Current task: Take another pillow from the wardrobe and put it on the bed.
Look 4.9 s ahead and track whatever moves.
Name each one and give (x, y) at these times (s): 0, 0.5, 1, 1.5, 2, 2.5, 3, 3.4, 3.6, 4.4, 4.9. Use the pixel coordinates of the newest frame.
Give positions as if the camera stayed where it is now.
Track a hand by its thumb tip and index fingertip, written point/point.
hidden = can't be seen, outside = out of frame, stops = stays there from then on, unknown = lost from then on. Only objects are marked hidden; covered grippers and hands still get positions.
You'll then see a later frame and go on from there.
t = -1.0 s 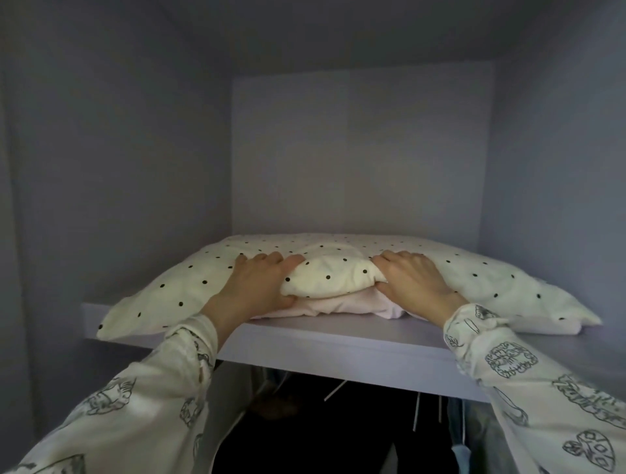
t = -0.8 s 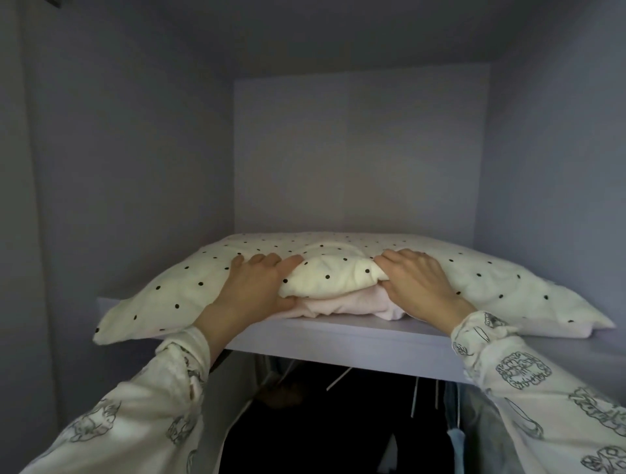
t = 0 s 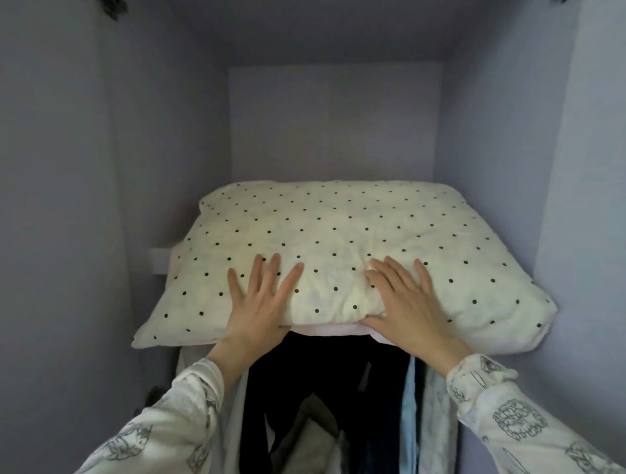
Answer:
cream polka-dot pillow: (337, 249) (345, 245) (354, 247) (327, 253) (319, 269) (323, 272) (309, 332) outside outside hidden hidden
left hand: (292, 322)/(296, 258) (310, 257)/(312, 227) (347, 173)/(335, 156) (325, 186)/(298, 167) (288, 215)/(255, 209) (279, 242)/(246, 230) (250, 314)/(203, 295) outside unknown
right hand: (356, 318)/(366, 269) (334, 288)/(340, 244) (337, 294)/(342, 248) (341, 301)/(341, 255) (366, 299)/(426, 280) (378, 298)/(410, 290) (376, 319)/(409, 301) (339, 425)/(370, 365) outside/(275, 450) unknown

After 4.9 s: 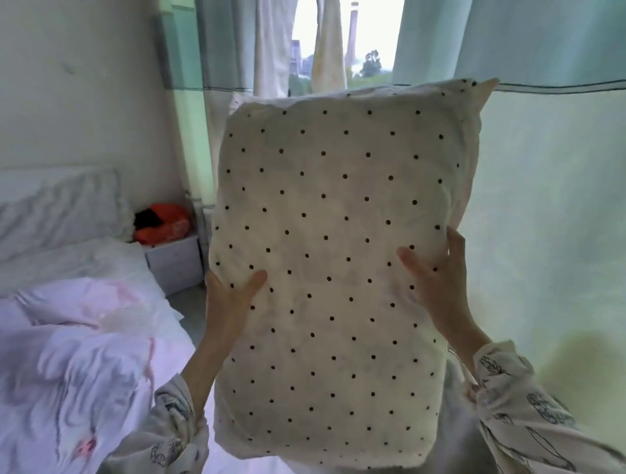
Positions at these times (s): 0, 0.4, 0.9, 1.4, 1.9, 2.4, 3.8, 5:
cream polka-dot pillow: (335, 274) (282, 228) (203, 202) (134, 193) (87, 187) (75, 188) (50, 250) (58, 254)
left hand: (265, 267)/(224, 255) (221, 236)/(187, 243) (155, 215)/(135, 220) (99, 200)/(58, 212) (56, 191)/(23, 197) (50, 188)/(30, 199) (37, 256)/(34, 266) (79, 254)/(74, 269)
right hand: (399, 247)/(435, 224) (324, 200)/(339, 183) (230, 178)/(241, 165) (157, 169)/(161, 159) (104, 163)/(105, 157) (80, 165)/(80, 160) (22, 238)/(14, 238) (69, 237)/(64, 237)

